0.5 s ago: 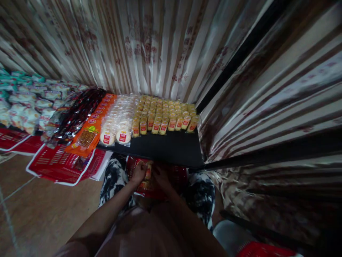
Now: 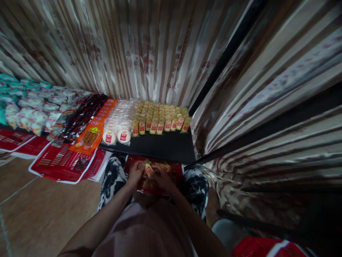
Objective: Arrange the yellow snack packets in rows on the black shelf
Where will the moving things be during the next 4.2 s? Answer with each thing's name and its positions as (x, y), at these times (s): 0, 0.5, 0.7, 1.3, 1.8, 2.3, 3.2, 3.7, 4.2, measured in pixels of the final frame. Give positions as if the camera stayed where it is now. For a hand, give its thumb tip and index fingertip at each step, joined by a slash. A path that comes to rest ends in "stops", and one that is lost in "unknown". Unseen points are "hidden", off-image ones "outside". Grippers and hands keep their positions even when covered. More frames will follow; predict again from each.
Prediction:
yellow snack packet with red label: (149, 171) (160, 159) (164, 153) (180, 136) (180, 129) stops
left hand: (145, 165)/(145, 163) (159, 165)/(156, 160) (164, 159)/(159, 154) (177, 143)/(177, 137) (178, 136)/(181, 131) (180, 135)/(182, 130) (165, 169)/(170, 168) (154, 178)/(155, 179) unknown
right hand: (151, 173)/(150, 168) (165, 159)/(165, 152) (166, 158)/(168, 153) (183, 139)/(184, 136) (183, 133)/(183, 131) (184, 135)/(182, 130) (175, 151)/(173, 147) (158, 178)/(155, 178) (156, 177)/(152, 175)

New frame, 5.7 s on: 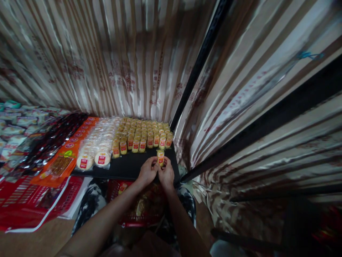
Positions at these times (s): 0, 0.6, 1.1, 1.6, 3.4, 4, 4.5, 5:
yellow snack packet with red label: (161, 158) (158, 147) (155, 146) stops
yellow snack packet with red label: hidden hidden hidden hidden hidden (138, 194) (141, 193) (142, 185)
left hand: (156, 164)/(158, 159) (155, 155)/(157, 149) (153, 154)/(156, 146) (154, 157)/(157, 150) (143, 196)/(142, 195) (132, 199)/(133, 193) (133, 196)/(134, 200) (133, 182)/(139, 188)
right hand: (159, 164)/(162, 158) (157, 153)/(161, 146) stops

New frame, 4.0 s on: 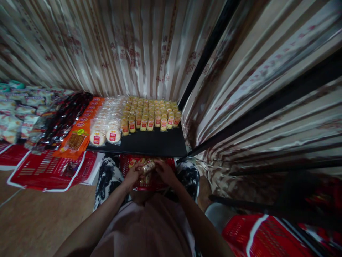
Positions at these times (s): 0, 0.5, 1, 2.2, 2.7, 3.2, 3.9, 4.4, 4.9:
yellow snack packet with red label: (148, 167) (152, 166) (153, 160) (159, 124) stops
left hand: (144, 170)/(144, 166) (145, 167)/(146, 170) (144, 156)/(150, 161) (160, 125)/(159, 120) (158, 129)/(159, 123) (159, 134)/(162, 127) (150, 173)/(153, 174) unknown
right hand: (158, 170)/(153, 161) (158, 164)/(154, 160) (160, 159)/(158, 158) (161, 136)/(162, 127) (161, 137)/(158, 129) (166, 135)/(163, 128) (153, 167)/(150, 167) unknown

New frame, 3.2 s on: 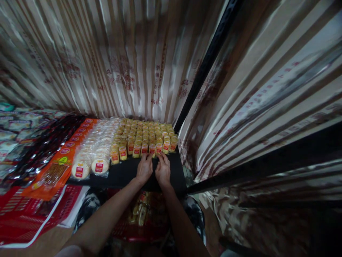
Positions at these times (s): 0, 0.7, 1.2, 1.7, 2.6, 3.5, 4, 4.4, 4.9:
yellow snack packet with red label: hidden hidden hidden hidden (140, 197) (143, 197) (147, 189) (157, 178) (170, 156)
left hand: (152, 162)/(155, 153) (141, 213)/(145, 215) unknown
right hand: (160, 163)/(157, 154) (145, 205)/(141, 206) unknown

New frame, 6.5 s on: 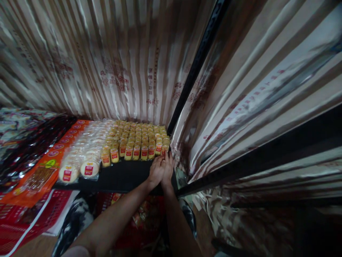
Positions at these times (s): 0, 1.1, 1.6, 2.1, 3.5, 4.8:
yellow snack packet with red label: hidden hidden hidden (129, 201) (157, 156) (158, 152)
left hand: (163, 162)/(167, 158) (138, 217)/(140, 216) unknown
right hand: (164, 162)/(164, 151) (141, 201)/(139, 198) (138, 199)/(139, 197) (135, 204)/(132, 197) (159, 171)/(158, 161) (157, 166)/(155, 158)

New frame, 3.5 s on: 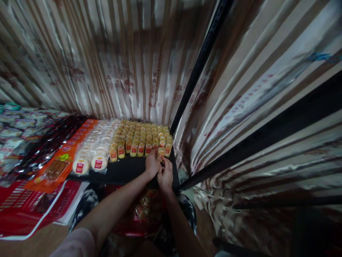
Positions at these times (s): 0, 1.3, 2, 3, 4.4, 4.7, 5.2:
yellow snack packet with red label: hidden hidden hidden hidden (140, 190) (142, 185) (147, 177)
left hand: (159, 156)/(159, 151) (158, 159)/(161, 154) (159, 159)/(164, 154) (155, 215)/(158, 214) (132, 199)/(136, 185) (137, 190)/(139, 179) (144, 181)/(142, 177)
right hand: (162, 166)/(161, 157) (160, 162)/(158, 155) (168, 161)/(168, 150) (152, 208)/(149, 204) (150, 183)/(146, 178) (150, 180)/(146, 186) (155, 175)/(153, 175)

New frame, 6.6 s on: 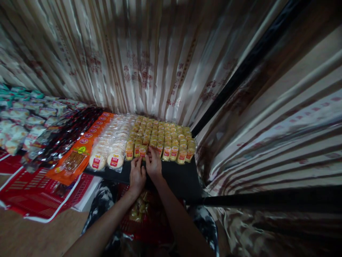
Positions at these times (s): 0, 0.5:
right hand: (147, 155)/(148, 147) (153, 160)/(151, 150)

